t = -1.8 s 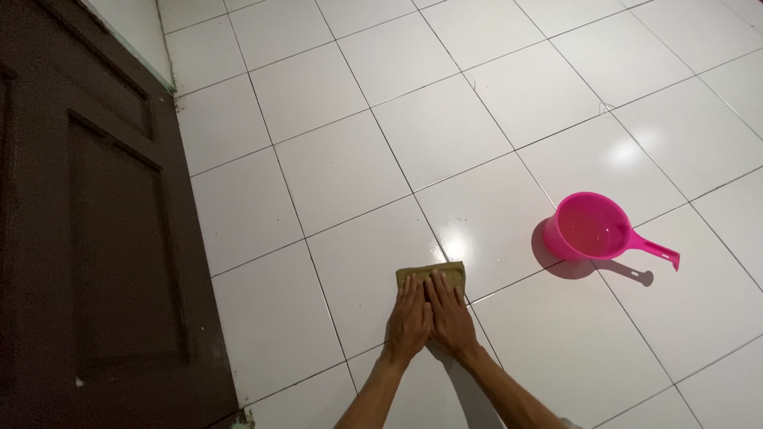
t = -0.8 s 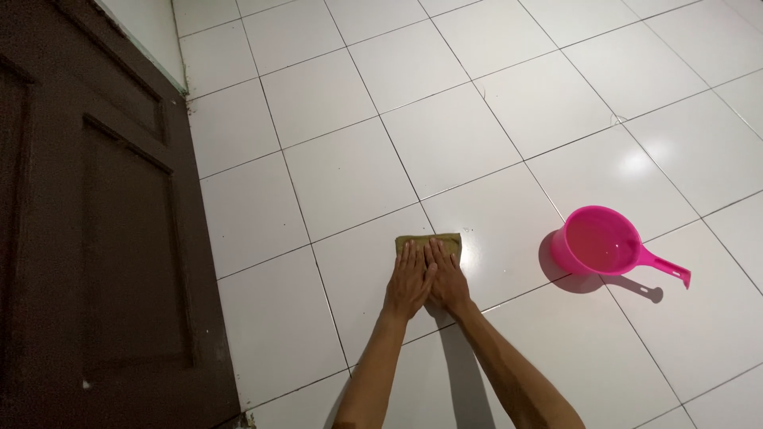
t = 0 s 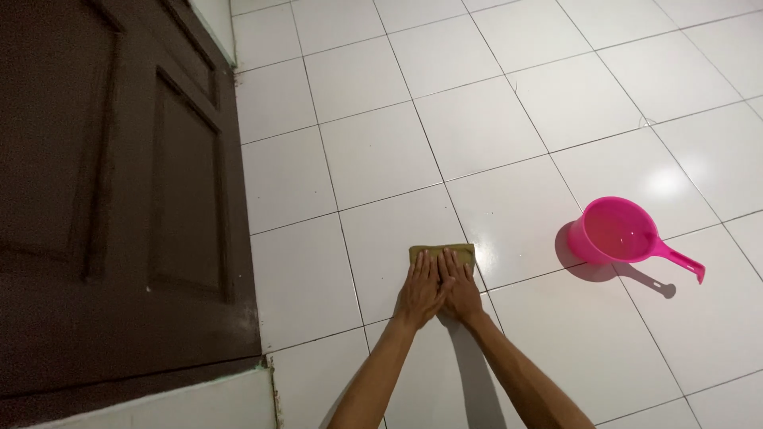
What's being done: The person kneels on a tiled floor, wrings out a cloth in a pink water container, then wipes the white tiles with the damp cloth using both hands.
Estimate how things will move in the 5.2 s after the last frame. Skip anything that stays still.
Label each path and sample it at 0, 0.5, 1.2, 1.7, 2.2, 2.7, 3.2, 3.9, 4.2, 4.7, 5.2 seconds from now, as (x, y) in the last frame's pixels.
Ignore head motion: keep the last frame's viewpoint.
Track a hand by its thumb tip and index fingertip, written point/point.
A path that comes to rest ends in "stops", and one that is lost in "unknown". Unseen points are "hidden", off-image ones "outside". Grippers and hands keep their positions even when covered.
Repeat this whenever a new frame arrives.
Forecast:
olive green cloth: (441, 260) (436, 274) (435, 224) (432, 203) (429, 206) (441, 245) (441, 250) (434, 204) (433, 219) (428, 228) (424, 202)
left hand: (456, 282)/(435, 259) (454, 297)/(430, 275) (446, 241)/(427, 223) (443, 211)/(426, 201) (441, 217)/(422, 207) (452, 261)/(435, 243) (451, 273)/(436, 244) (443, 213)/(428, 202) (442, 235)/(426, 219) (442, 246)/(422, 227) (435, 211)/(417, 200)
right hand: (439, 288)/(438, 254) (440, 300)/(432, 272) (427, 252)/(431, 222) (428, 229)/(428, 203) (423, 238)/(424, 207) (434, 277)/(434, 246) (426, 282)/(438, 250) (426, 237)/(431, 204) (426, 253)/(429, 220) (422, 261)/(424, 229) (417, 237)/(421, 202)

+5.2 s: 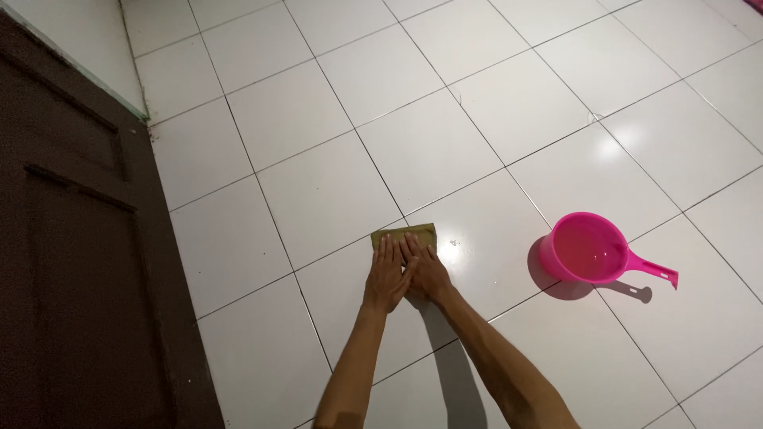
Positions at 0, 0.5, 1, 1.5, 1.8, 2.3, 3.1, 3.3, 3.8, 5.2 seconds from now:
olive green cloth: (404, 242) (418, 285) (415, 272) (410, 237) (413, 240) (423, 284) (409, 238) (409, 241) (415, 284) (424, 283)
left hand: (418, 257)/(397, 242) (434, 313)/(410, 285) (435, 299)/(408, 275) (425, 252)/(403, 237) (428, 255)/(405, 240) (442, 313)/(415, 287) (425, 255)/(403, 240) (425, 261)/(403, 244) (433, 312)/(408, 288) (441, 309)/(417, 284)
right hand: (403, 277)/(400, 239) (413, 316)/(413, 282) (415, 303)/(411, 268) (408, 268)/(405, 234) (410, 270)/(408, 237) (420, 319)/(418, 282) (405, 274)/(405, 236) (407, 275)/(405, 240) (413, 319)/(410, 280) (420, 317)/(420, 278)

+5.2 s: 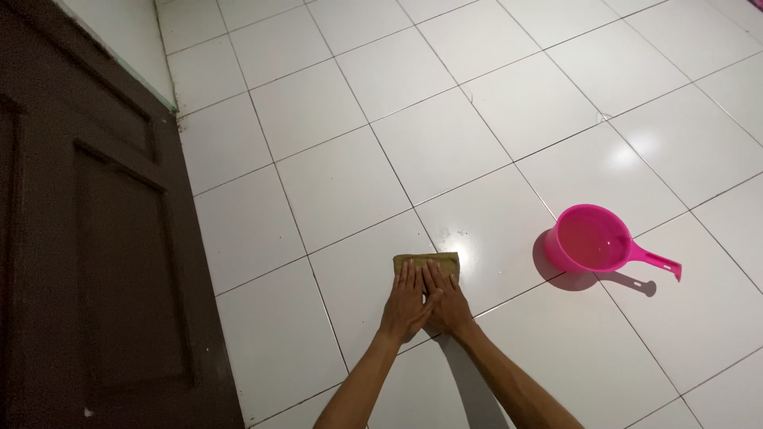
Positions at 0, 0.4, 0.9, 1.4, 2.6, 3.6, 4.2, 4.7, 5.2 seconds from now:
olive green cloth: (427, 268) (423, 242) (430, 256) (436, 269) (415, 288) (398, 247) (405, 289) (396, 257) (396, 250)
left hand: (442, 289)/(420, 267) (438, 256)/(416, 241) (445, 273)/(424, 255) (453, 290)/(429, 268) (432, 316)/(407, 292) (394, 265)/(388, 249) (400, 311)/(393, 291) (396, 272)/(385, 255) (394, 267)/(384, 248)
right hand: (422, 303)/(423, 265) (417, 278)/(420, 240) (420, 292)/(426, 254) (427, 305)/(430, 266) (412, 327)/(408, 286) (398, 267)/(396, 244) (412, 309)/(406, 283) (398, 272)/(397, 249) (398, 266)/(397, 243)

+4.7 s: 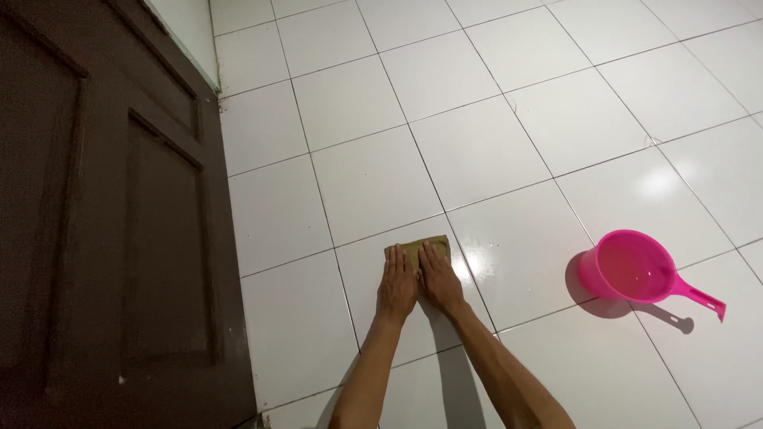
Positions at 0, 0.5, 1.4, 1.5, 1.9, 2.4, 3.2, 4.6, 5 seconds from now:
olive green cloth: (417, 255) (417, 248) (403, 255) (398, 250) (396, 240) (429, 235) (408, 240) (368, 257) (384, 258)
left hand: (416, 270)/(406, 252) (414, 264)/(406, 245) (401, 275)/(391, 256) (396, 270)/(386, 252) (394, 258)/(384, 239) (424, 251)/(416, 234) (405, 256)/(395, 239) (365, 272)/(355, 253) (381, 274)/(371, 255)
right hand: (416, 270)/(418, 247) (418, 264)/(419, 242) (405, 273)/(401, 250) (402, 269)/(396, 245) (401, 255)/(398, 231) (430, 252)/(429, 227) (411, 255)/(410, 231) (373, 273)/(371, 251) (387, 273)/(386, 252)

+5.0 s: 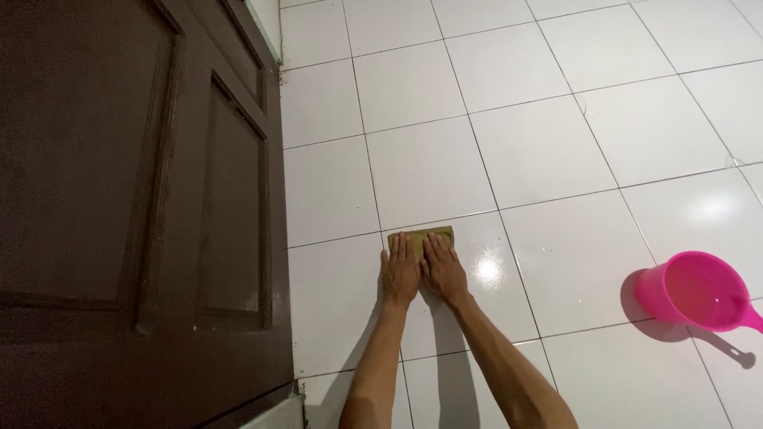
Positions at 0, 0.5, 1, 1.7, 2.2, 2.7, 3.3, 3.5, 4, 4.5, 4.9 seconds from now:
olive green cloth: (421, 244) (428, 281) (428, 256) (435, 281) (431, 259) (433, 274) (433, 261) (433, 271) (431, 253) (432, 274) (430, 264)
left hand: (417, 259)/(409, 239) (425, 300)/(416, 277) (424, 273)/(415, 251) (431, 298)/(428, 276) (427, 276)/(424, 255) (428, 291)/(425, 270) (429, 275)/(425, 256) (431, 288)/(427, 268) (427, 267)/(424, 247) (429, 293)/(424, 271) (425, 279)/(422, 260)
right hand: (422, 260)/(423, 238) (429, 300)/(429, 276) (428, 272)/(428, 250) (438, 303)/(429, 277) (432, 281)/(426, 255) (434, 294)/(429, 272) (432, 280)/(427, 258) (433, 292)/(429, 269) (429, 270)/(425, 248) (434, 297)/(425, 272) (432, 285)/(424, 260)

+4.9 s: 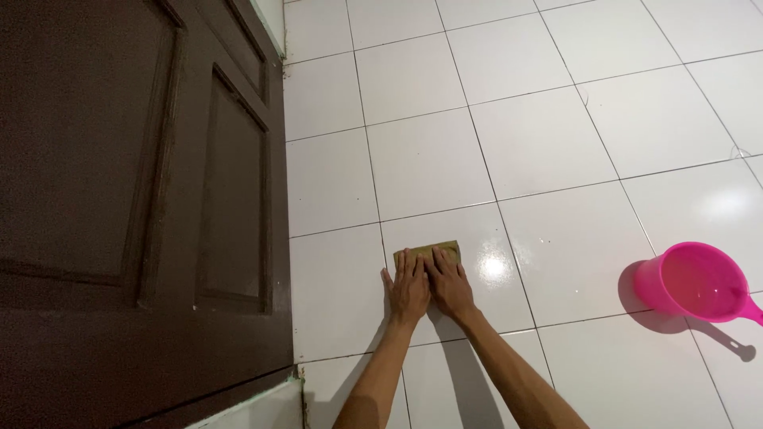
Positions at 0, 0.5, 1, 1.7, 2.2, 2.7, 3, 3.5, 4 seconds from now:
olive green cloth: (428, 261) (430, 260) (431, 259) (436, 264) (438, 246) (439, 258) (439, 259) (437, 250) (441, 271)
left hand: (424, 276)/(420, 257) (426, 275)/(423, 255) (426, 276)/(425, 254) (432, 281)/(431, 260) (430, 263)/(430, 241) (433, 276)/(433, 254) (432, 278)/(432, 254) (432, 265)/(430, 245) (435, 287)/(433, 265)
right hand: (430, 281)/(422, 257) (428, 277)/(424, 256) (428, 276)/(427, 255) (439, 285)/(433, 260) (435, 263)/(433, 240) (441, 277)/(434, 255) (435, 277)/(433, 255) (432, 265)/(432, 244) (438, 289)/(436, 265)

